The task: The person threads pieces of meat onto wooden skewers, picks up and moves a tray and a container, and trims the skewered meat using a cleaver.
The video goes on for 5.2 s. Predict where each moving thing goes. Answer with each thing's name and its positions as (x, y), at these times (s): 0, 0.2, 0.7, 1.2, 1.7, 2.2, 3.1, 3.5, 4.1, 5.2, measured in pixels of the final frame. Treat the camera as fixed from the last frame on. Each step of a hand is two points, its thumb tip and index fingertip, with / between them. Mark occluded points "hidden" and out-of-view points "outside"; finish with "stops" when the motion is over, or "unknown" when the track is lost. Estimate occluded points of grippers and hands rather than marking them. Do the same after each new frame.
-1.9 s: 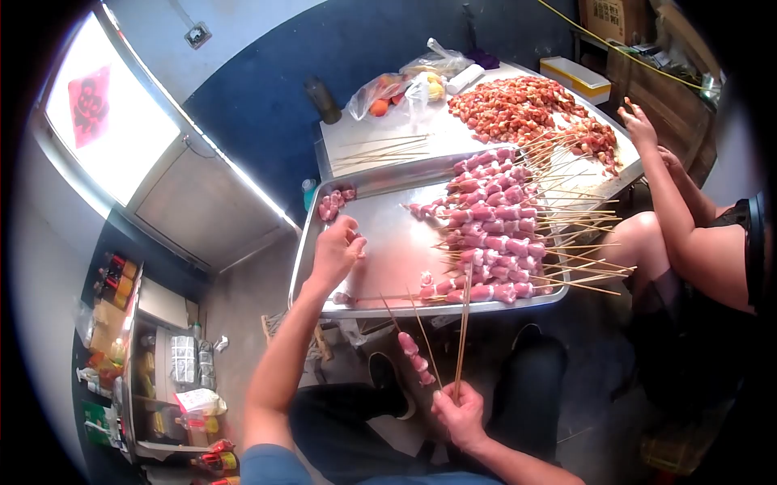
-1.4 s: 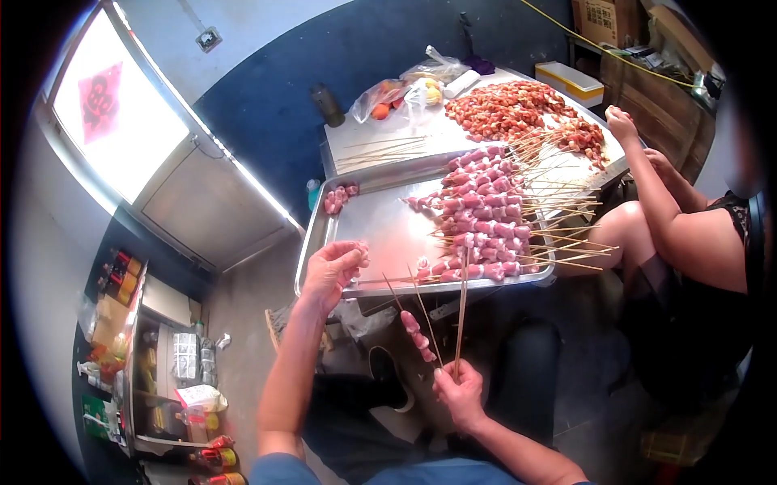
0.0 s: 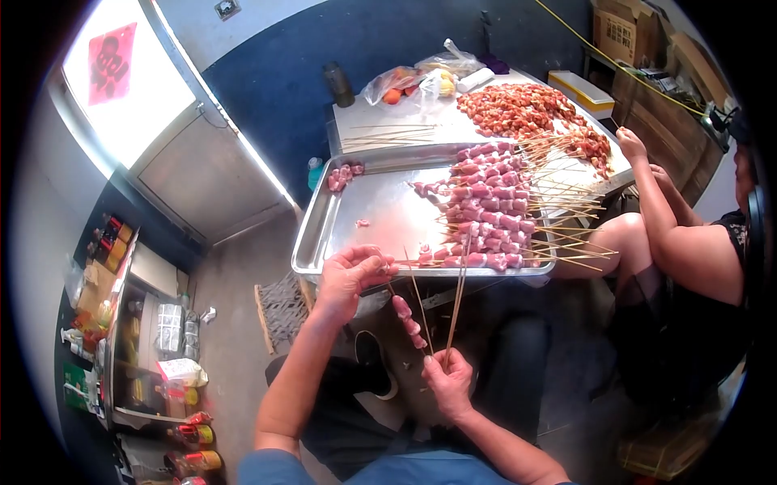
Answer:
wooden skewer with meat: (408, 321) (409, 320) (413, 315) (386, 316) (383, 312) (398, 296) (469, 222) (469, 222) hidden hidden
single wooden skewer: (419, 303) (420, 304) (424, 305) (390, 310) (400, 315) (427, 319) (520, 207) (513, 218) (474, 288) (400, 320)
bunch of bare wooden skewers: (456, 303) (458, 304) (459, 305) (417, 308) (427, 319) (455, 306) (524, 207) (517, 218) (497, 289) (416, 322)
raw meat piece: (387, 269) (395, 278) (405, 300) hidden hidden hidden hidden hidden hidden hidden
left hand: (377, 255)/(377, 250) (386, 266)/(388, 260) (401, 279)/(410, 281) (357, 276)/(377, 291) (357, 280)/(378, 295) (360, 255)/(391, 265) (368, 214)/(377, 209) (367, 222)/(373, 220) (315, 190)/(316, 187) (348, 211)/(350, 210)
right hand: (427, 359)/(432, 365) (428, 358)/(433, 363) (427, 355)/(432, 361) (410, 361)/(412, 364) (410, 368)/(415, 370) (428, 361)/(431, 364) (525, 280)/(530, 285) (567, 265)/(573, 263) (485, 316)/(484, 321) (429, 369)/(429, 370)

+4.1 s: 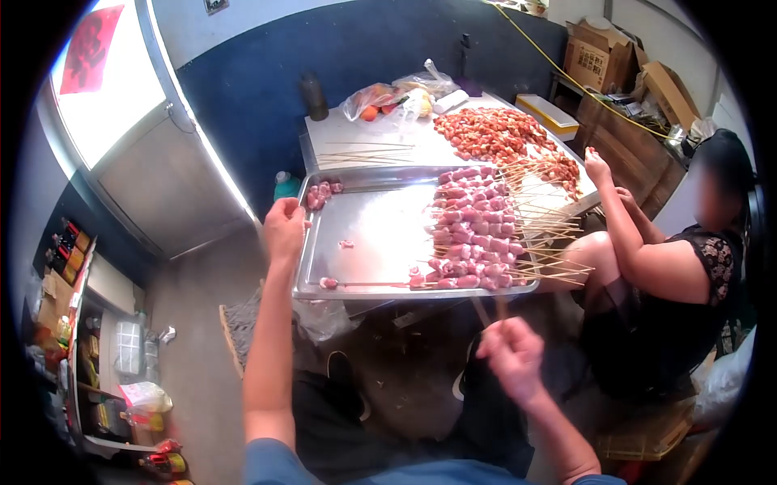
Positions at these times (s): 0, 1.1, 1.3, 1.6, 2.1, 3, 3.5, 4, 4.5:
single wooden skewer: (478, 308) (391, 342) (392, 342) (390, 340) (400, 338) (403, 335) (402, 340) (405, 334) (405, 321)
bunch of bare wooden skewers: (500, 308) (406, 343) (408, 343) (406, 341) (418, 338) (421, 335) (426, 338) (430, 335) (434, 324)
raw meat piece: hidden hidden (331, 229) (335, 233) (352, 240) (387, 286) (392, 301) (409, 328) (407, 324)
left hand: (300, 207)/(301, 204) (331, 230)/(333, 229) (332, 226)/(329, 225) (340, 228)/(336, 225) (355, 230)/(357, 228) (379, 269)/(385, 269) (386, 286)/(393, 289) (404, 309)/(410, 313) (334, 218)/(331, 220)
right hand: (491, 333)/(489, 338) (424, 387)/(423, 388) (426, 386)/(424, 387) (425, 387)/(423, 387) (428, 384)/(426, 385) (425, 383)/(423, 385) (422, 387)/(421, 390) (420, 383)/(419, 386) (423, 371)/(421, 373)

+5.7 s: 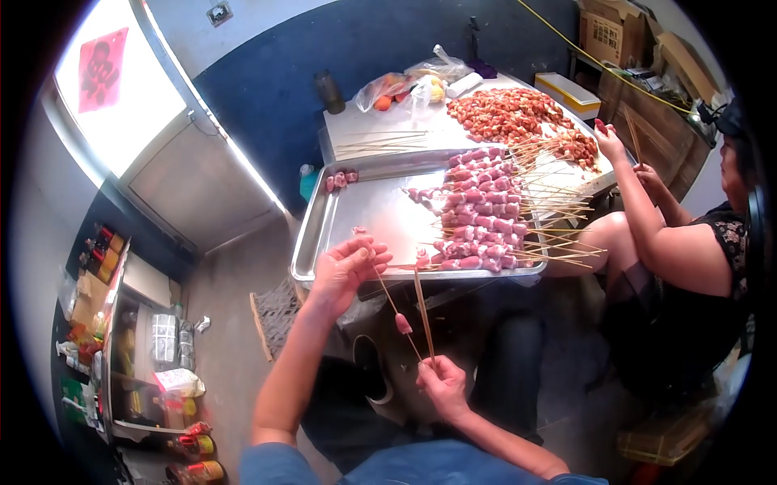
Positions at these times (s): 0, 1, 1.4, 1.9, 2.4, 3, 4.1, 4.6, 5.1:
single wooden skewer: (399, 318) (403, 324) (405, 321) (411, 304) (395, 320) (399, 319) (402, 324) stops
bunch of bare wooden skewers: (425, 318) (427, 322) (430, 321) (439, 306) (417, 317) (420, 314) (425, 319) (425, 323) (431, 321)
raw meat piece: (402, 324) (404, 328) (406, 326) (418, 323) (404, 335) (406, 332) (409, 338) stops
raw meat piece: (368, 251) (375, 270) (391, 292) (417, 312) (395, 320) (399, 318) (403, 323) stops
raw meat piece: hidden hidden hidden hidden hidden hidden (363, 245) (370, 263) (390, 281)
left hand: (368, 247)/(373, 240) (372, 266)/(377, 259) (386, 280)/(392, 279) (412, 305)/(419, 301) (341, 174)/(339, 168) (351, 209)/(353, 200) (363, 243)/(368, 236) (368, 262)/(369, 255) (386, 275)/(386, 267)

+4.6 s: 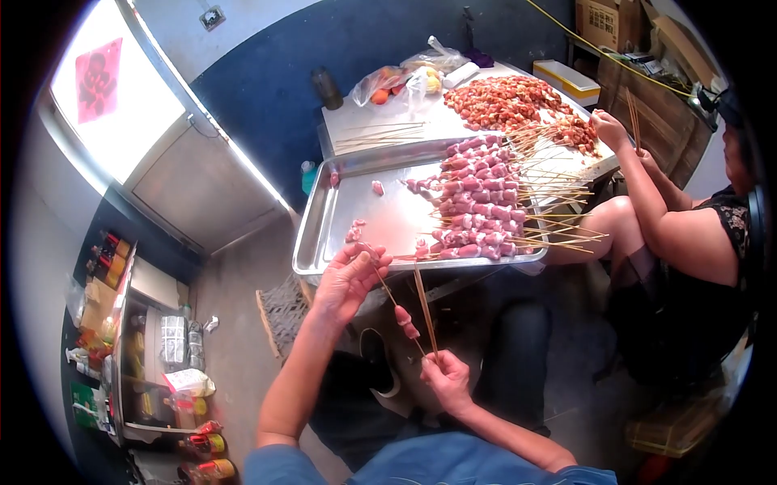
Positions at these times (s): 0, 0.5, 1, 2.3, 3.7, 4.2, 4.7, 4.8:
single wooden skewer: (403, 318) (408, 315) (413, 301) (385, 281) (398, 273) (394, 279) stops
bunch of bare wooden skewers: (426, 313) (432, 311) (438, 305) (429, 288) (448, 284) (442, 293) stops
raw meat piece: (410, 331) (413, 329) (417, 317) (390, 291) (407, 282) (403, 293) stops
raw meat piece: (403, 316) (407, 313) (412, 302) hidden (400, 267) (396, 277) stops
raw meat piece: (368, 255) (388, 271) (404, 281) (377, 263) (394, 252) (389, 262) stops
raw meat piece: (334, 178) (334, 178) (334, 178) (334, 178) (345, 192) (355, 216) (358, 225) (360, 225)
left hand: (366, 253)/(367, 246) (384, 265)/(385, 258) (402, 279)/(409, 274) (374, 246)/(388, 255) (349, 194)/(345, 191) (349, 205)/(359, 201) (358, 212)/(368, 208) (359, 211)/(371, 208)
right hand: (426, 362)/(425, 364) (427, 361)/(426, 363) (427, 353)/(426, 353) (414, 341)/(412, 342) (430, 332)/(426, 334) (427, 342)/(423, 344) stops

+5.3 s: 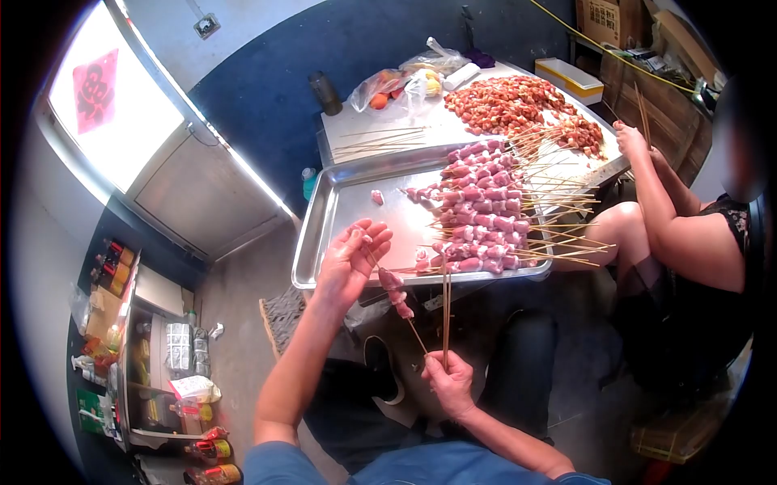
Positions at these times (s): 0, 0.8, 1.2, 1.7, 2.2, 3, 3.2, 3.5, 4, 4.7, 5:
single wooden skewer: (396, 293) (402, 290) (397, 290) (393, 299) (394, 297) (485, 231) (475, 231) (475, 231) hidden hidden hidden
bunch of bare wooden skewers: (446, 310) (450, 311) (447, 310) (444, 315) (442, 307) (522, 219) (530, 215) (579, 206) (514, 287) (405, 295) (370, 322)
raw meat piece: (364, 239) (384, 258) (374, 260) hidden hidden hidden hidden hidden hidden hidden hidden
left hand: (356, 228)/(369, 222) (381, 247)/(396, 247) (366, 238)/(380, 238) (367, 250)/(378, 263) (367, 246)/(372, 263) (347, 281)/(371, 282) (368, 298)/(386, 310) (392, 306)/(406, 315) (422, 331)/(436, 321) (404, 331)/(412, 338) (355, 309)/(365, 319)
right hand: (429, 360)/(426, 360) (428, 361)/(426, 362) (428, 362)/(425, 361) (423, 364)/(420, 363) (421, 359)/(418, 360) (560, 259)/(564, 256) (569, 256)/(575, 249) (587, 267)/(593, 264) (506, 327)/(510, 324) (423, 369)/(421, 372) (410, 390)/(412, 388)

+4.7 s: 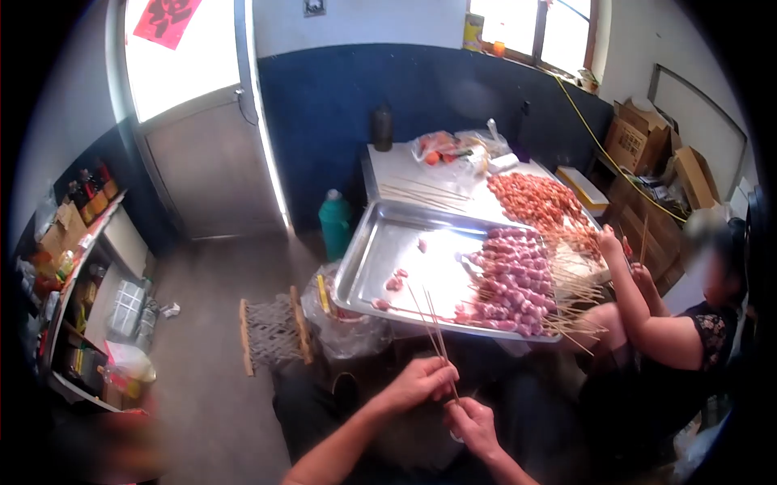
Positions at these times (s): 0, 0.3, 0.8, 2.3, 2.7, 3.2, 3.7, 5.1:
large metal tray: (443, 272) (443, 272) (443, 272) (456, 284) (451, 291) (439, 291) (386, 289) (284, 326)
bunch of bare wooden skewers: (437, 339) (415, 356) (415, 167) (418, 209) stops
left hand: (452, 368)/(453, 377) (418, 340)/(420, 352) (385, 192)/(377, 196) (364, 265)/(368, 266) (353, 283)/(357, 281) (347, 297)/(349, 291) (261, 330)/(258, 323) (216, 356)/(217, 350)
right hand: (452, 407)/(446, 410) (429, 426)/(426, 426) (419, 428)/(415, 431) (507, 354)/(512, 345) (561, 333)/(553, 331) (561, 326)/(553, 325) (526, 305)/(518, 307) (363, 325)/(355, 327)

